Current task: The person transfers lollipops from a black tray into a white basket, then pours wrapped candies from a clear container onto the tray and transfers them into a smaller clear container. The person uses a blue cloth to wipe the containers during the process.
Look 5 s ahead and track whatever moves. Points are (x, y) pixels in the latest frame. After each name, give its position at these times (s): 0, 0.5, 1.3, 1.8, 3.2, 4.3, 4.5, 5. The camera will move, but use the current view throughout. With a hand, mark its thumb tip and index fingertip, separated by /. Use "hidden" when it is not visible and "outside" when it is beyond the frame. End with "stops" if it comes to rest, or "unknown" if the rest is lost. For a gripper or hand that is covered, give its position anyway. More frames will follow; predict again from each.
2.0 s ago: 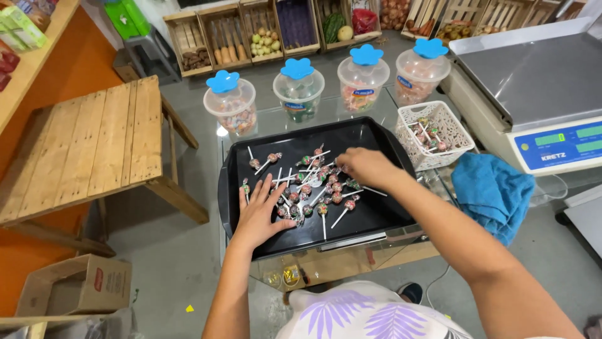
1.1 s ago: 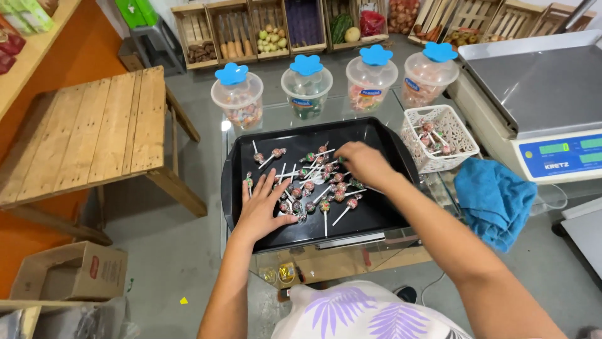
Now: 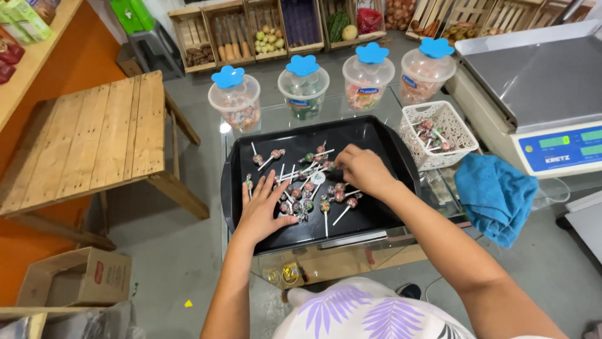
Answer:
white lattice basket: (436, 136) (436, 136) (436, 136) (436, 136) (454, 130) (467, 134) (470, 136) (463, 134)
left hand: (300, 221)/(289, 181) (300, 222)/(289, 183) (300, 224)/(288, 182) (321, 153)/(326, 146) (374, 139)/(381, 139) (442, 146)/(442, 131) (441, 144)/(441, 143) (327, 172)/(332, 164)
right hand: (347, 171)/(340, 167) (432, 117)/(432, 104) (419, 118)/(418, 106) (441, 155)/(457, 138) (446, 156)/(465, 147) (457, 154)/(463, 149) stops

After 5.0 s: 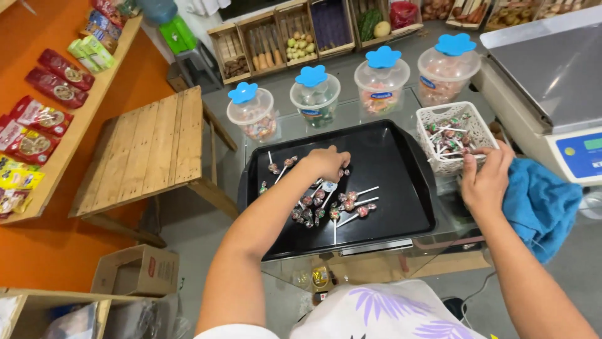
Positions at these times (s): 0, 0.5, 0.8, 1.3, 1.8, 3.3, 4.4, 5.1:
white lattice basket: (454, 137) (462, 141) (459, 140) (454, 140) (455, 139) (453, 141) (466, 142) (457, 141)
left hand: (337, 176)/(342, 168) (458, 138)/(453, 133) (458, 130)/(468, 132) (366, 180)/(377, 177) (357, 185)/(360, 182) (338, 225)/(344, 209) (449, 135)/(440, 137) (384, 127)/(391, 126)

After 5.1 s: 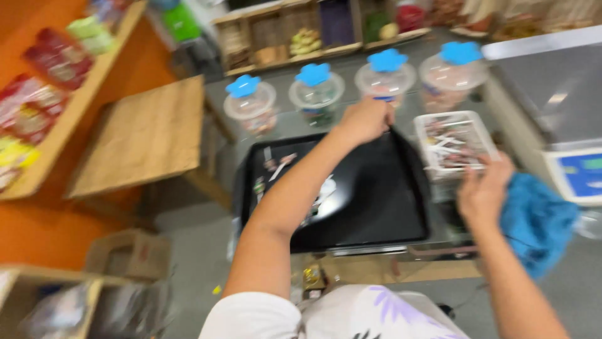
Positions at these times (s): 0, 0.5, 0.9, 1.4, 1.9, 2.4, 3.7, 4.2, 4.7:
left hand: (383, 127)/(391, 125) (306, 171)/(286, 151) (388, 179)/(378, 147) (366, 206)/(353, 157) (382, 184)/(379, 175) (480, 136)/(465, 147) (348, 172)/(351, 162) (359, 157)/(364, 155) (346, 148)/(351, 150)
right hand: (473, 168)/(480, 158) (466, 166)/(478, 158) (471, 167)/(479, 158) (469, 167)/(477, 157) (470, 165)/(479, 159) (476, 169)/(490, 152) (451, 162)/(466, 153) (349, 172)/(353, 145) (361, 165)/(362, 162)

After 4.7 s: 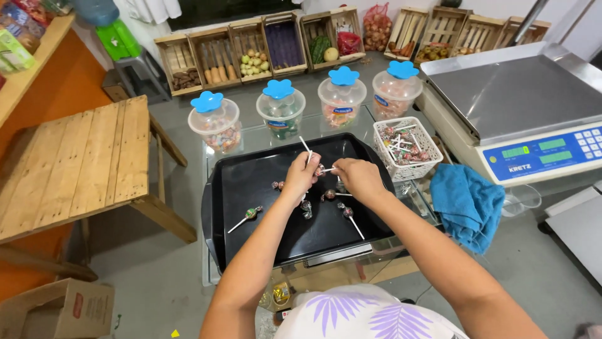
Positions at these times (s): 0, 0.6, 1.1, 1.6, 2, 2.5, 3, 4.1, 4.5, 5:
left hand: (317, 156)/(322, 158) (317, 161)/(318, 165) (329, 160)/(336, 167) (328, 178)/(329, 159) (336, 163)/(323, 144) (282, 216)/(264, 185) (291, 240)/(265, 203) (271, 240)/(254, 216) stops
right hand: (334, 170)/(334, 168) (399, 154)/(406, 144) (332, 185)/(326, 153) (395, 119)/(411, 127) (339, 180)/(334, 150) (407, 135)/(421, 135) (329, 187)/(331, 183) (345, 212)/(343, 208) (404, 132)/(397, 124) (417, 140)/(414, 134)

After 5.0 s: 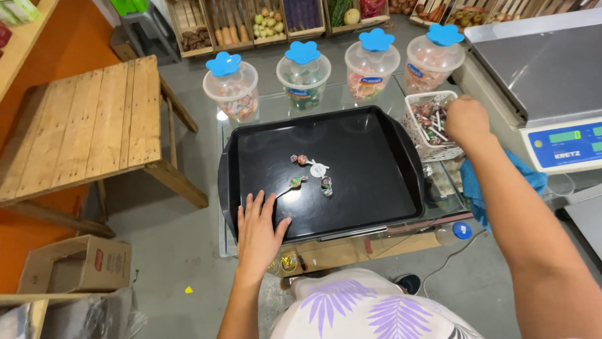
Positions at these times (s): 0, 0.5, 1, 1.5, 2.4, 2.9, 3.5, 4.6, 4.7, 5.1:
right hand: (451, 119)/(448, 112) (295, 188)/(288, 157) (295, 205)/(292, 190) (388, 121)/(388, 108) (463, 99)/(438, 96) (462, 106)/(453, 96) (428, 101)/(432, 91) (418, 111)/(421, 90) (455, 102)/(456, 83) (437, 172)/(481, 142)

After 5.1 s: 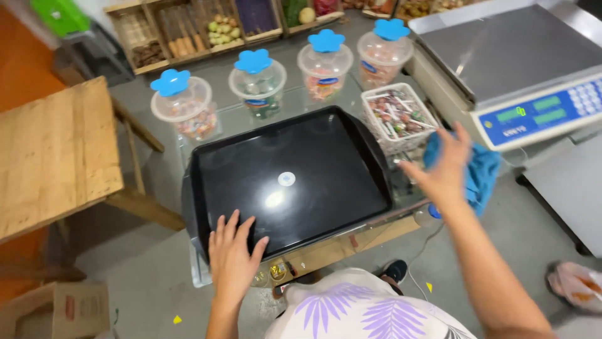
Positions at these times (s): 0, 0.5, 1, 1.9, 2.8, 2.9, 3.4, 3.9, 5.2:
white lattice basket: (399, 118) (422, 119) (429, 114) (432, 118) (418, 133) stops
clear plastic container: (382, 62) (382, 62) (386, 56) (404, 55) (230, 188) (230, 190) (273, 199) (265, 217) (297, 175)
clear lid with blue flower top: (388, 40) (388, 40) (391, 34) (405, 20) (215, 168) (212, 167) (247, 167) (223, 171) (223, 178)
bunch of orange wrapped candies: (380, 72) (380, 72) (384, 65) (407, 69) (237, 198) (237, 199) (277, 209) (260, 224) (239, 214)
left hand: (265, 238)/(251, 219) (267, 226)/(254, 210) (399, 80)/(361, 51) (405, 72)/(354, 27) (240, 202)/(188, 169) (238, 201)/(187, 170) (252, 166)/(246, 155) (236, 170)/(203, 153) (315, 203)/(323, 188)
right hand: (402, 164)/(438, 130) (409, 142)/(447, 111) (405, 145)/(449, 115) (403, 151)/(447, 127) (411, 156)/(450, 142) (400, 171)/(423, 164) (274, 232)/(292, 157) (282, 241)/(277, 182) (409, 172)/(424, 150)

